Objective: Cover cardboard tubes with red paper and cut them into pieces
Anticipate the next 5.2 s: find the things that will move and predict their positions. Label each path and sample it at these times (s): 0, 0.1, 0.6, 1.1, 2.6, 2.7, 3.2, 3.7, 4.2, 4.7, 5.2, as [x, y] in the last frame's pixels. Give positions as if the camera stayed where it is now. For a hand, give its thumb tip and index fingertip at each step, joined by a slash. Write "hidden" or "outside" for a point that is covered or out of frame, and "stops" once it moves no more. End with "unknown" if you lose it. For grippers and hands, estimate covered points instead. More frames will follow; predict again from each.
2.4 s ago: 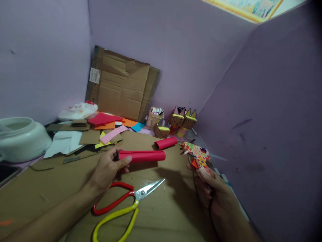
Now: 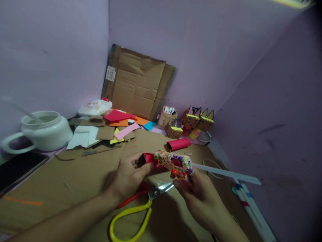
long red paper-covered tube: [151, 159] [152, 159] [159, 161] [161, 160] [164, 160] [164, 160] [164, 161] [163, 161] [152, 159] [150, 159] [147, 159]
floral patterned glue gun: [176, 165] [176, 165] [183, 167] [188, 166] [196, 166] [196, 166] [197, 166] [208, 164] [178, 166] [176, 164] [174, 165]
right hand: [176, 180]/[167, 173] [177, 180]/[170, 176] [183, 180]/[177, 174] [186, 179]/[184, 177] [194, 178]/[192, 172] [194, 178]/[192, 172] [194, 178]/[193, 172] [203, 176]/[201, 173] [174, 182]/[170, 178] [172, 179]/[167, 172] [172, 181]/[166, 173]

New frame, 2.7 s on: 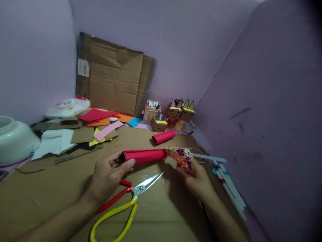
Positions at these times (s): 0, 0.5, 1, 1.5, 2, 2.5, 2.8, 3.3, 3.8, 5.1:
long red paper-covered tube: [145, 155] [146, 156] [145, 157] [132, 156] [130, 156] [126, 158] [148, 159] [152, 163] [144, 162] [141, 161]
floral patterned glue gun: [181, 156] [181, 156] [190, 153] [160, 159] [158, 157] [156, 158] [188, 143] [180, 151] [180, 157] [180, 157]
left hand: [137, 161]/[135, 156] [137, 160]/[135, 156] [137, 160]/[134, 157] [138, 160]/[139, 154] [137, 160]/[140, 154] [138, 161]/[140, 153] [135, 162]/[136, 157] [134, 169]/[131, 157] [133, 155]/[125, 164] [131, 159]/[136, 159]
right hand: [178, 167]/[177, 162] [179, 167]/[178, 162] [185, 164]/[183, 162] [155, 175]/[151, 172] [153, 173]/[148, 167] [152, 175]/[146, 168] [178, 156]/[183, 161] [181, 156]/[182, 154] [153, 171]/[152, 164] [149, 163]/[145, 158]

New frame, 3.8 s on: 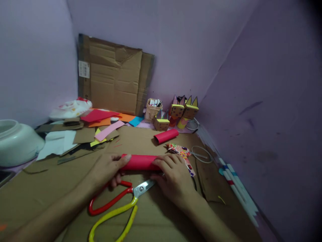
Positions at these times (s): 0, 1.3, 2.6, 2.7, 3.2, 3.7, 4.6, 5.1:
long red paper-covered tube: [144, 163] [141, 161] [145, 157] [141, 162] [136, 163] [141, 182] [156, 168] [160, 171]
left hand: [132, 155]/[125, 165] [131, 160]/[136, 159] [139, 152]/[139, 150] [140, 153]/[140, 153] [138, 155]/[134, 157] [145, 165]/[146, 172] [156, 186]/[154, 179] [156, 200]/[154, 168]
right hand: [154, 172]/[153, 164] [150, 163]/[146, 158] [148, 153]/[141, 155] [144, 158]/[139, 155] [136, 179]/[133, 156] [149, 155]/[139, 152] [168, 142]/[163, 145] [175, 181]/[164, 155]

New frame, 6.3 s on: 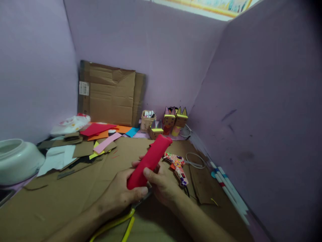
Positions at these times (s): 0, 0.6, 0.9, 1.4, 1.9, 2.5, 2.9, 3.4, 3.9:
long red paper-covered tube: [149, 162] [152, 162] [139, 176] [136, 176] [137, 172] [159, 149] [166, 144] [160, 150] [156, 157]
scissors with red and yellow handles: [129, 211] [129, 211] [129, 211] [129, 211] [129, 211] [128, 207] [123, 186] [117, 163] [126, 167]
left hand: [150, 187]/[148, 177] [144, 175]/[144, 172] [137, 169]/[135, 165] [134, 166]/[131, 164] [135, 163]/[134, 156] [120, 227]/[132, 207] unknown
right hand: [145, 170]/[142, 157] [148, 163]/[145, 161] [132, 186]/[133, 178] [139, 175]/[133, 183] [141, 172]/[135, 177] [162, 146]/[154, 150] [168, 145]/[160, 147] [162, 146]/[154, 149] [159, 148]/[154, 152]

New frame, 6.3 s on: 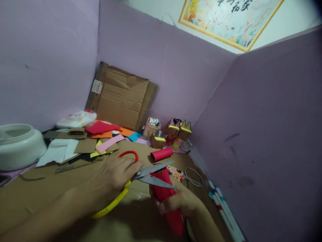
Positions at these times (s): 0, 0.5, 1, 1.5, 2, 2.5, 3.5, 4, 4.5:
long red paper-covered tube: [168, 200] [167, 200] [169, 196] [168, 194] [164, 175] [163, 169] [160, 171] [155, 169] [153, 183]
scissors with red and yellow handles: [131, 177] [131, 176] [132, 176] [130, 178] [126, 161] [133, 171] [122, 160] [117, 154] [132, 175]
right hand: [162, 214]/[152, 196] [163, 217]/[153, 199] [164, 210]/[154, 192] [163, 208]/[154, 191] [160, 175]/[156, 166] [154, 176]/[154, 165] [153, 179]/[151, 164] [150, 179]/[154, 168] [152, 184]/[145, 175]

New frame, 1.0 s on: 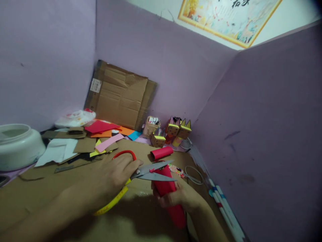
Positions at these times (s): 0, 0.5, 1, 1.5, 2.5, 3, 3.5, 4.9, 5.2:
long red paper-covered tube: [169, 194] [168, 193] [163, 174] [163, 168] [159, 170] [155, 168] [153, 182] [155, 187] [144, 175]
scissors with red and yellow handles: [131, 175] [129, 177] [125, 160] [132, 171] [121, 159] [116, 153] [131, 175] [100, 166] [100, 166]
left hand: [127, 170]/[141, 166] [123, 176]/[136, 174] [125, 163]/[131, 158] [122, 175]/[138, 161] unknown
right hand: [164, 209]/[154, 191] [162, 207]/[154, 190] [159, 174]/[155, 165] [153, 175]/[154, 164] [153, 178]/[150, 163] [150, 178]/[154, 166] [152, 182]/[145, 174] [149, 182]/[143, 176] [161, 182]/[156, 175]

